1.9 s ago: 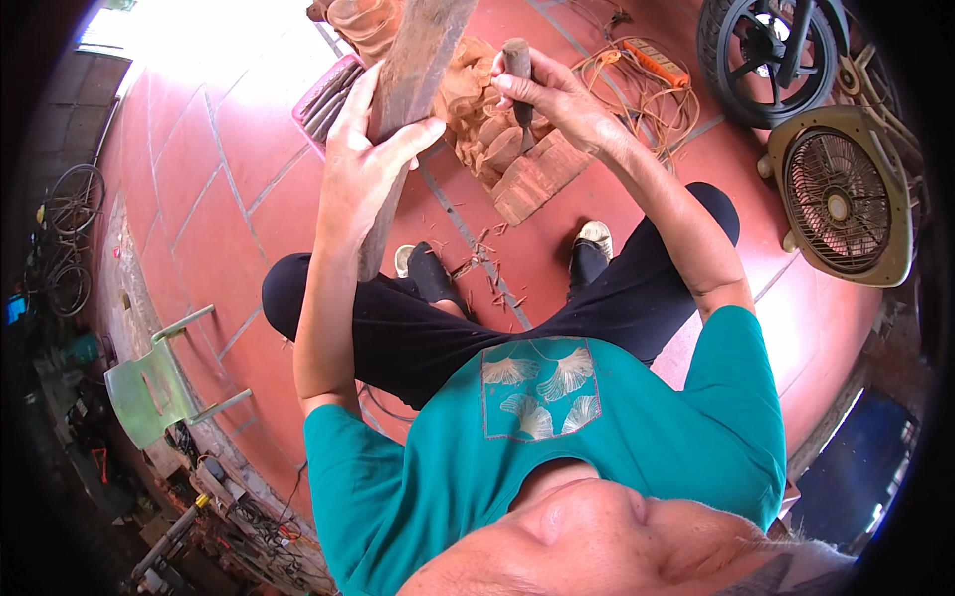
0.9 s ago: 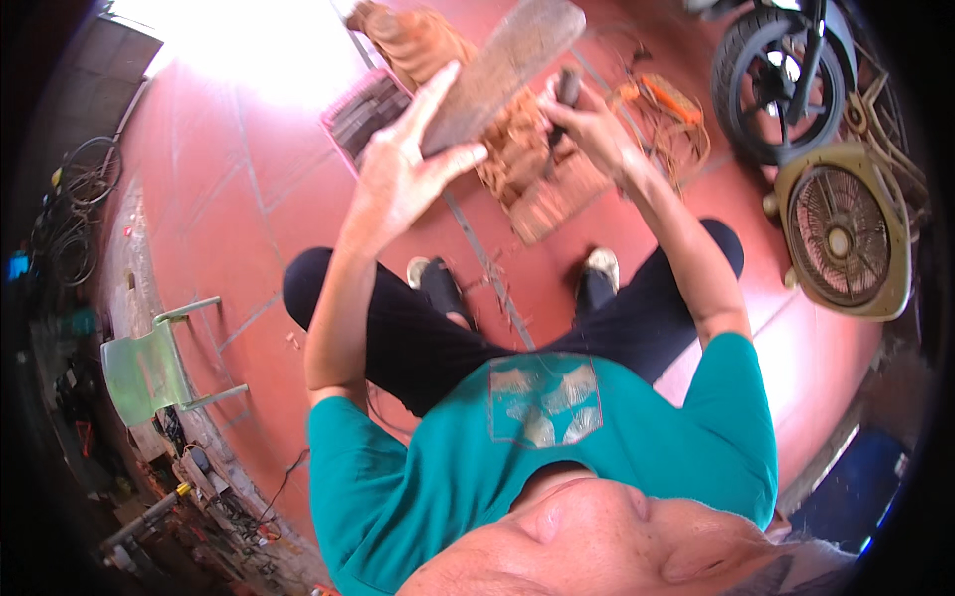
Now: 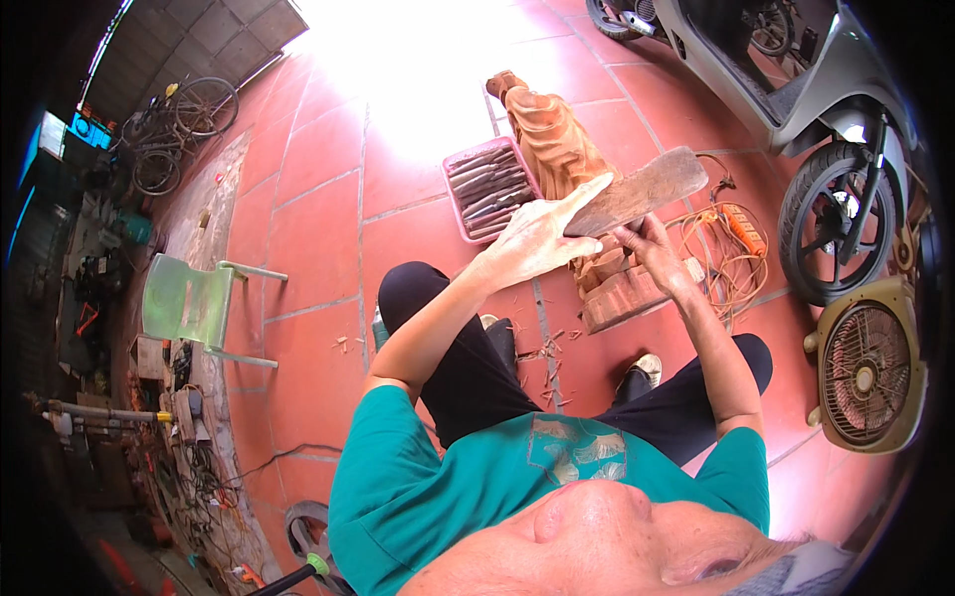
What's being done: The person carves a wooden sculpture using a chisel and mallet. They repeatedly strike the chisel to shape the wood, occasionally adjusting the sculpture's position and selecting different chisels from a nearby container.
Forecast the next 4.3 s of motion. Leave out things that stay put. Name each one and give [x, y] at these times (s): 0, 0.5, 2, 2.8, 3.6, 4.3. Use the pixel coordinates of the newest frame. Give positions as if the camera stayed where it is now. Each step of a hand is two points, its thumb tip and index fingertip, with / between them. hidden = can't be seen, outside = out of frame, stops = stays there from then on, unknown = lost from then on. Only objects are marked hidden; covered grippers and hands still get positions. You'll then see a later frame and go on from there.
long flat wooden mallet: [612, 206] [609, 200] [568, 186] [568, 199] [553, 208] [536, 205]
wide-bladed chisel with wooden handle: [633, 232] [646, 222] [624, 225] [631, 222] [608, 227] [618, 218]
left hand: [594, 251]/[602, 174] [602, 248]/[603, 170] [591, 224]/[572, 151] [574, 238]/[568, 164] [564, 241]/[556, 168] [558, 234]/[540, 169]
right hand: [613, 229]/[618, 225] [628, 218]/[632, 212] [603, 232]/[606, 220] [609, 220]/[614, 211] [586, 242]/[585, 208] [595, 226]/[595, 203]

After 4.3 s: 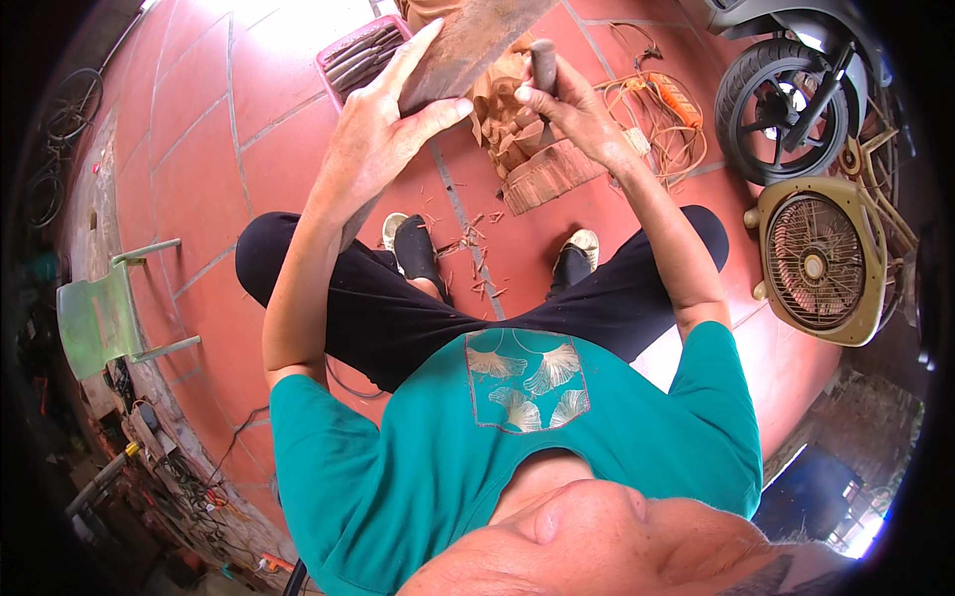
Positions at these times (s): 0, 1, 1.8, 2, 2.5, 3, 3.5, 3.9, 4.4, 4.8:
long flat wooden mallet: [437, 74] [369, 85] [369, 63] [372, 50] [410, 56] [449, 86] [460, 75] [465, 76] [467, 72] [476, 89]
wide-bladed chisel with wooden handle: [545, 83] [633, 110] [628, 100] [619, 97] [663, 86] [637, 55] [582, 74] [564, 81] [546, 88] [541, 94]
left hand: [473, 108]/[439, 29] [400, 61]/[382, 15] [394, 56]/[381, 15] [387, 53]/[385, 22] [428, 64]/[412, 25] [478, 110]/[449, 55] [485, 108]/[456, 53] [488, 108]/[465, 50] [494, 105]/[468, 41] [497, 124]/[466, 53]
right hand: [515, 94]/[512, 68] [617, 115]/[625, 110] [612, 107]/[621, 99] [604, 104]/[616, 93] [648, 64]/[643, 61] [633, 51]/[609, 28] [573, 74]/[558, 55] [553, 85]/[540, 62] [540, 102]/[524, 74] [539, 106]/[526, 80]

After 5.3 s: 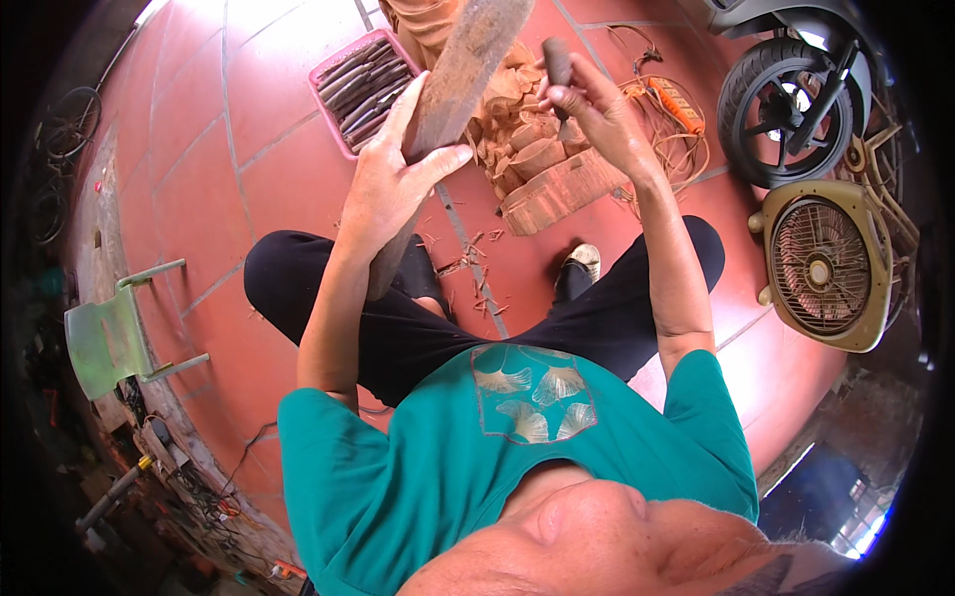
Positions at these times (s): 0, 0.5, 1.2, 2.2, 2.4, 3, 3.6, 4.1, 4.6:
long flat wooden mallet: [442, 116] [440, 120] [436, 126] [422, 119] [388, 118] [399, 119] [391, 137] [357, 134] [301, 132]
wide-bladed chisel with wooden handle: [560, 86] [533, 82] [525, 93] [496, 107] [494, 101] [473, 110] [481, 103] [631, 74] [629, 106]
right hand: [544, 94]/[534, 70] [522, 82]/[509, 61] [512, 95]/[500, 79] [484, 116]/[475, 96] [486, 113]/[478, 93] [465, 128]/[456, 101] [475, 122]/[468, 95] [605, 78]/[618, 65] [606, 110]/[605, 105]

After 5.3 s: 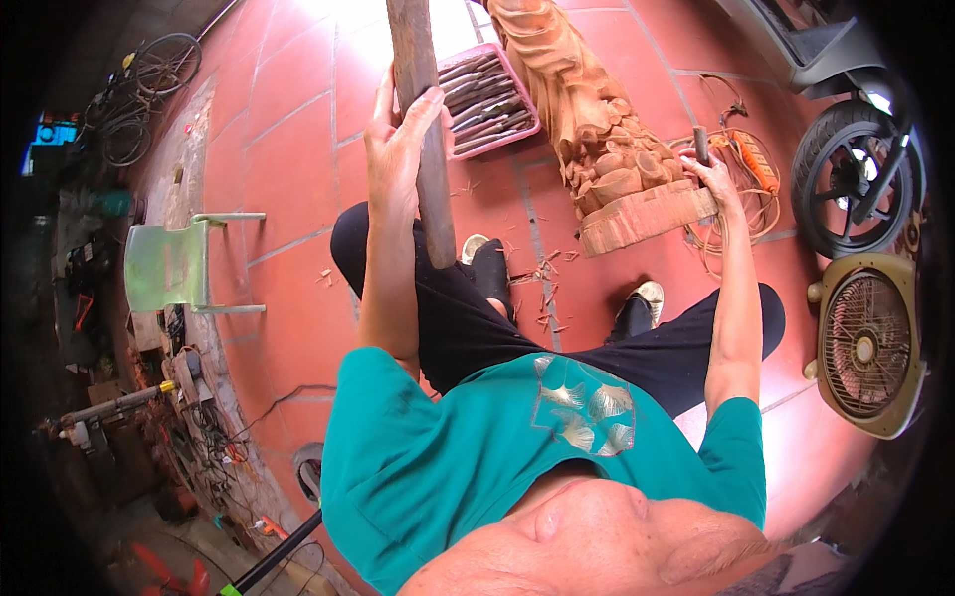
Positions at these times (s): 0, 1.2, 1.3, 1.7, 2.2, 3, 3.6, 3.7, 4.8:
long flat wooden mallet: [424, 104] hidden hidden hidden [454, 217] stops
wide-bladed chisel with wooden handle: [701, 153] [727, 154] [723, 154] [712, 158] [709, 169] [709, 173] [710, 175] [709, 174] [748, 122]
narrow-tipped chisel with dark handle: hidden hidden hidden hidden hidden [459, 87] [465, 87] [465, 85] [512, 41]
left hand: [431, 90]/[413, 54] [457, 261]/[440, 255] [452, 263]/[436, 255] [448, 213]/[438, 200] [469, 129]/[463, 112] [467, 119]/[461, 98] [453, 94]/[444, 83] [453, 91]/[444, 80] [504, 63]/[501, 51]
right hand: [682, 158]/[680, 153] [704, 157]/[703, 148] [705, 163]/[704, 153] [695, 168]/[695, 159] [689, 173]/[690, 166] [688, 175]/[688, 168] [689, 178]/[689, 171] [689, 178]/[689, 171] [716, 113]/[710, 109]

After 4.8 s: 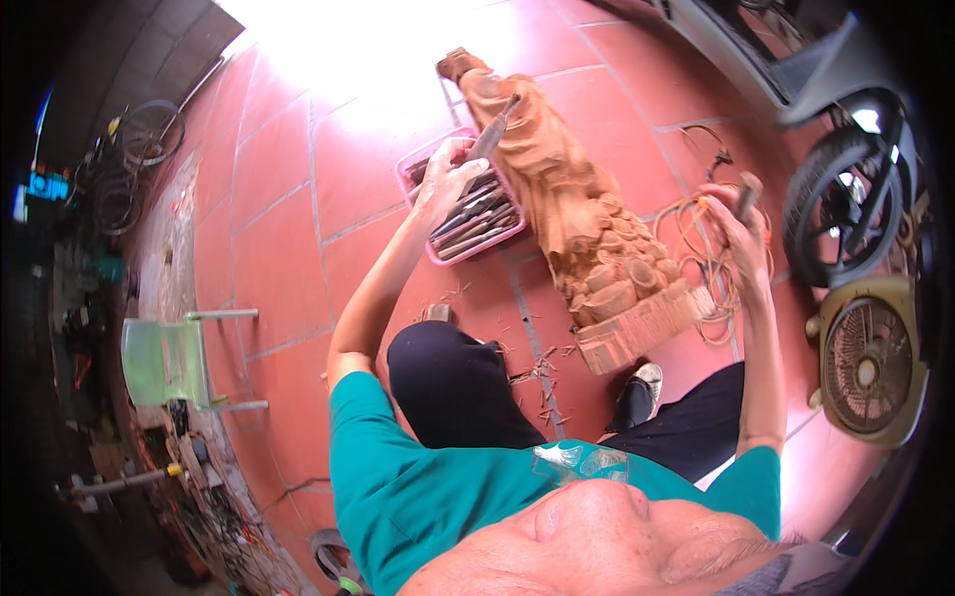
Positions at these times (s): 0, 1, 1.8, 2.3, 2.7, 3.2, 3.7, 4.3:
wide-bladed chisel with wooden handle: [743, 204] [778, 208] [726, 197] [661, 178] [587, 184] [576, 191] [607, 153] [732, 210]
narrow-tipped chisel with dark handle: [489, 137] [678, 204] [696, 174] [655, 184] [591, 202] hidden hidden hidden
left hand: [484, 164]/[478, 147] [639, 222]/[648, 183] [673, 201]/[675, 163] [573, 222]/[579, 188] [564, 234]/[561, 201] [570, 241]/[564, 202] [526, 227]/[548, 188] [428, 363]/[417, 347]
right hand: [709, 201]/[703, 194] [748, 194]/[737, 187] [703, 186]/[684, 176] [655, 178]/[656, 180] [580, 196]/[586, 198] [572, 206]/[569, 205] [592, 161]/[596, 165] [735, 159]/[723, 162]

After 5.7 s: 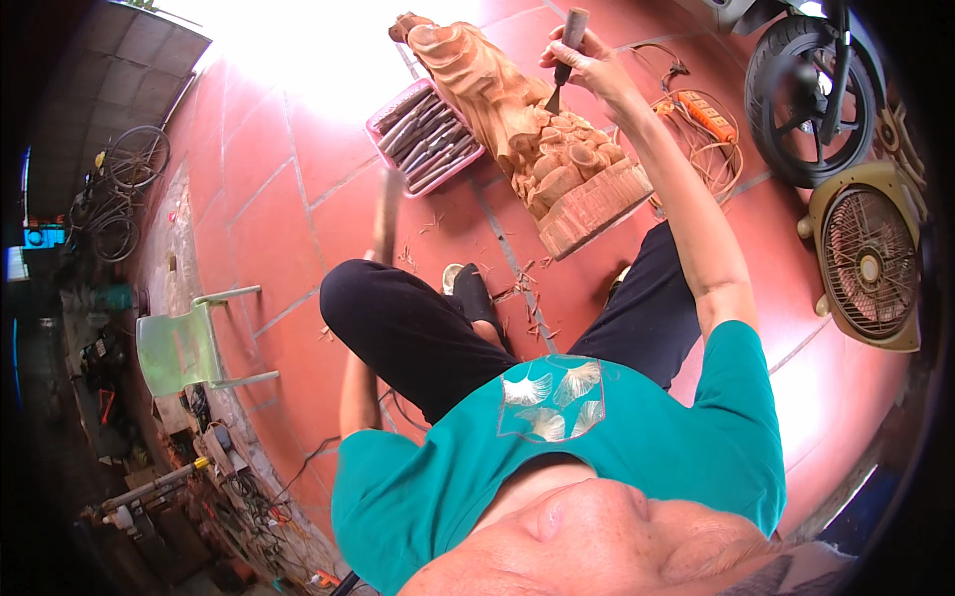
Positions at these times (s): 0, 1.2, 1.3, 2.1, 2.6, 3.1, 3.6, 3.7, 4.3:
long flat wooden mallet: [384, 238] [435, 101] [434, 102] [473, 99] [467, 100] [450, 99] [473, 101] [477, 101] [461, 104]
wide-bladed chisel with wooden handle: [566, 60] [541, 80] [540, 81] [531, 92] [533, 92] [559, 74] [545, 88] [546, 89] [556, 88]
left hand: [389, 282]/[378, 268] [463, 111]/[451, 91] [463, 112]/[451, 91] [484, 136]/[455, 85] [480, 139]/[453, 78] [480, 130]/[446, 73] [489, 134]/[461, 65] [489, 142]/[464, 70] [485, 140]/[453, 71]
right hand: [554, 44]/[550, 39] [529, 83]/[513, 64] [529, 84]/[513, 63] [519, 99]/[504, 81] [521, 108]/[517, 99] [550, 81]/[543, 73] [533, 100]/[530, 93] [534, 100]/[531, 94] [542, 95]/[541, 91]

